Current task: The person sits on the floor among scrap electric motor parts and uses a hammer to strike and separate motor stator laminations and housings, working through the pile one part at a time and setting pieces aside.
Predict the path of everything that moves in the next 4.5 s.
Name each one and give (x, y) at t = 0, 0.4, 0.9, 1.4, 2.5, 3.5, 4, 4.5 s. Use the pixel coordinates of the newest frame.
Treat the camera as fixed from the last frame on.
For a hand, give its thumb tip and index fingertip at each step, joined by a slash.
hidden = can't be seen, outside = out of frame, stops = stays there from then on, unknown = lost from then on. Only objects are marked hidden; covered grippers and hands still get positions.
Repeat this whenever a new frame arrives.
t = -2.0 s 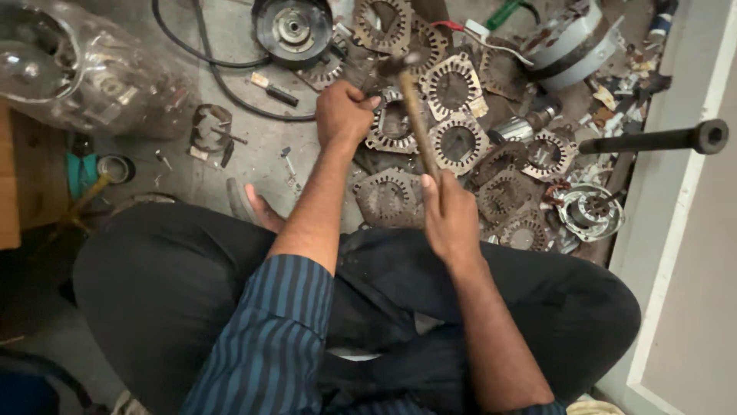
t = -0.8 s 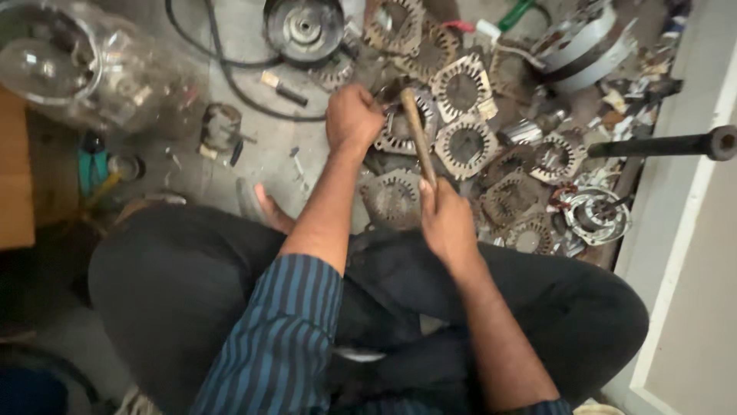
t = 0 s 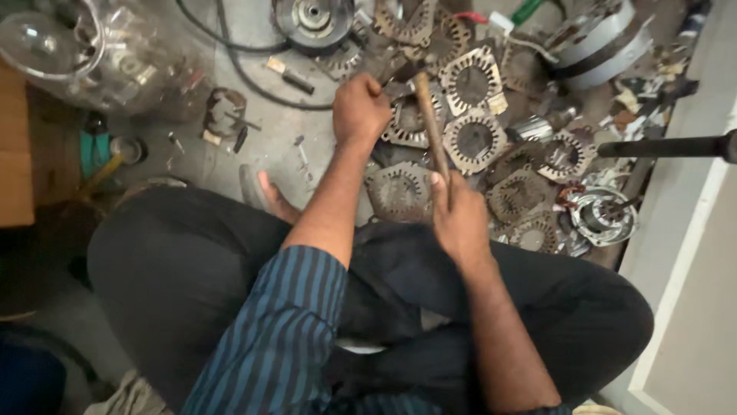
wooden-handled hammer: (432, 127) (423, 134) (437, 129) (442, 125) (451, 122) (513, 116) (437, 122) (421, 130)
left hand: (380, 93)/(376, 91) (381, 95)/(381, 78) (387, 88)/(379, 84) (387, 89)/(376, 94) (385, 91)/(377, 95) outside outside outside
right hand: (435, 177)/(442, 185) (429, 178)/(438, 187) (440, 177)/(446, 186) (438, 179)/(442, 185) (445, 170)/(447, 180) (469, 189)/(465, 186) (445, 167)/(455, 172) (435, 170)/(445, 177)

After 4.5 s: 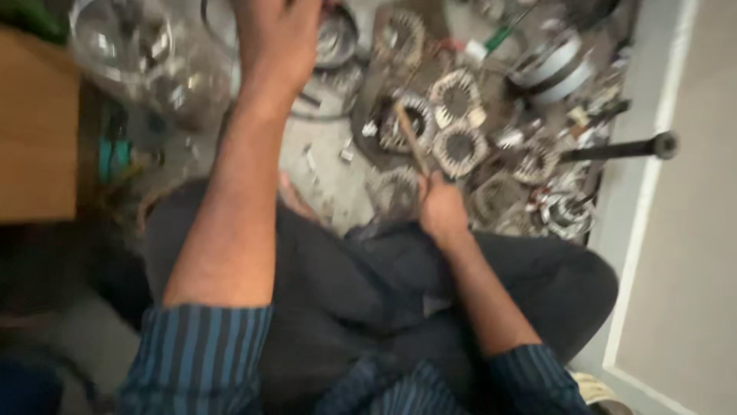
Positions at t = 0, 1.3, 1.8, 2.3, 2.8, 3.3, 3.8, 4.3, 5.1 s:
wooden-handled hammer: (411, 141) (426, 141) (520, 137) (633, 133) (602, 129) (590, 129) (425, 132) (444, 118) (479, 91)
left hand: outside outside outside (391, 132)/(394, 130) (378, 125)/(373, 122) (376, 105)/(374, 98) (369, 60)/(361, 43) (345, 58)/(337, 43) (338, 90)/(344, 80)
right hand: (425, 175)/(433, 182) (430, 179)/(436, 181) (487, 179)/(480, 176) (568, 179)/(537, 180) (576, 166)/(540, 176) (566, 163)/(529, 174) (436, 167)/(440, 177) (449, 174)/(450, 182) (482, 140)/(472, 159)

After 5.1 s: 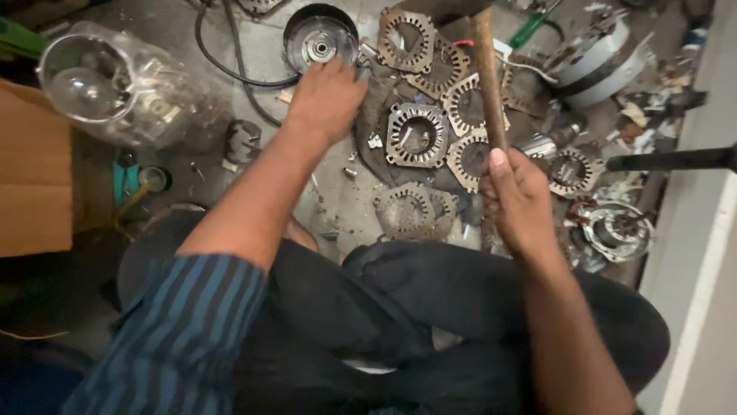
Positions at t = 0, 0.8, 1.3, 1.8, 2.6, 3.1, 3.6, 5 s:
wooden-handled hammer: (492, 98) (529, 104) (459, 110) (451, 131) (445, 145) (516, 107) (454, 157) (484, 131)
small flat grey metal plate: hidden (377, 58) (367, 109) (396, 104) hidden hidden hidden (393, 100)
left hand: (345, 100)/(351, 89) (366, 71)/(359, 62) (380, 107)/(368, 107) (379, 126)/(375, 114) (279, 10)/(276, 7) (350, 91)/(350, 82) (355, 155)/(349, 133) (389, 99)/(380, 88)
right hand: (496, 155)/(486, 176) (518, 151)/(501, 175) (468, 163)/(473, 169) (456, 176)/(464, 182) (471, 188)/(479, 193) (505, 162)/(503, 182) (477, 187)/(494, 195) (499, 174)/(513, 173)

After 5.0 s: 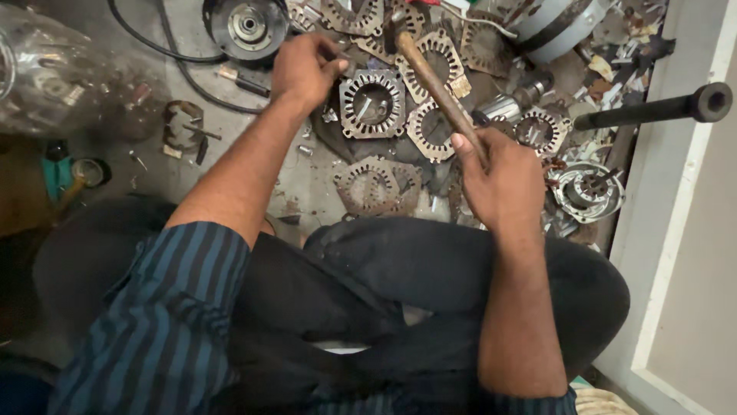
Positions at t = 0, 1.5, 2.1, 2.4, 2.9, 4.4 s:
wooden-handled hammer: (438, 92) (417, 96) (412, 113) (497, 47) (519, 33) (506, 40)
small flat grey metal plate: (348, 67) hidden hidden (301, 60) hidden (389, 92)
left hand: (344, 66)/(333, 55) outside outside/(218, 11) (297, 77)/(301, 40) (287, 79)/(316, 29) outside
right hand: (456, 137)/(473, 136) (426, 142)/(437, 146) (432, 144)/(452, 144) (501, 122)/(506, 127) (514, 119)/(503, 126) (506, 118)/(502, 122)

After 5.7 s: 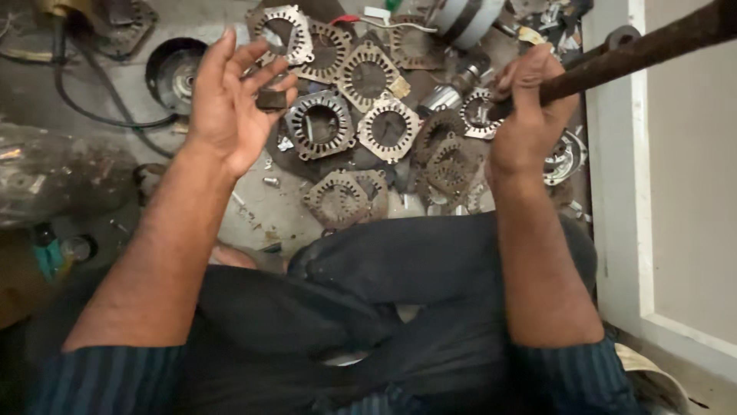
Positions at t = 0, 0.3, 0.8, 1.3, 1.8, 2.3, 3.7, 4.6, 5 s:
wooden-handled hammer: (639, 55) (639, 84) (690, 36) (623, 19) (661, 24) (661, 15) (535, 14) (497, 3) (449, 7)
small flat grey metal plate: (271, 100) (271, 103) (305, 116) (369, 121) (374, 119) (353, 117) hidden hidden hidden
left hand: (222, 37)/(268, 46) (242, 51)/(266, 57) (308, 91)/(316, 91) (376, 132)/(365, 100) (386, 165)/(395, 132) (369, 130)/(363, 91) (365, 75)/(348, 13) (342, 26)/(329, 5) (207, 112)/(175, 75)
right hand: (541, 54)/(513, 84) (562, 58)/(515, 92) (566, 53)/(525, 86) (542, 40)/(506, 77) (572, 36)/(529, 72) (571, 31)/(525, 74) (492, 47)/(480, 57) (461, 37)/(451, 46) (421, 42)/(416, 54)

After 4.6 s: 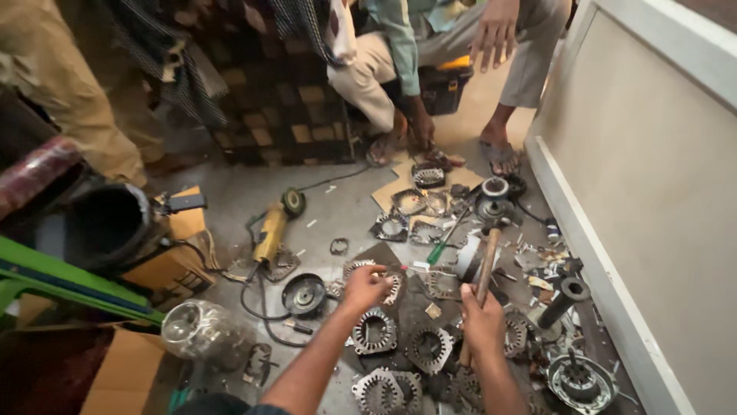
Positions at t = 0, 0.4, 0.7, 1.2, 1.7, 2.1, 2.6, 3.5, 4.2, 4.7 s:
wooden-handled hammer: (486, 271) (464, 271) (419, 303) (400, 334) (410, 332) (399, 339) (393, 341) (398, 338) (425, 347) (387, 357)
small flat grey metal plate: hidden hidden hidden (339, 328) (346, 327) (351, 326) (357, 325) (356, 316) (371, 329) (365, 328)
left hand: (394, 280)/(389, 269) (308, 323)/(299, 301) (321, 321)/(307, 297) (342, 338)/(334, 307) (348, 325)/(350, 296) (347, 329)/(350, 319) (357, 330)/(357, 323) (353, 320)/(353, 310) (361, 339)/(365, 327) (358, 338)/(357, 328)
right hand: (465, 288)/(462, 293) (447, 290)/(447, 297) (420, 327)/(427, 318) (405, 350)/(409, 338) (411, 377)/(415, 361) (402, 379)/(411, 345) (400, 379)/(405, 344) (404, 376)/(408, 339) (422, 391)/(434, 359) (395, 400)/(398, 366)

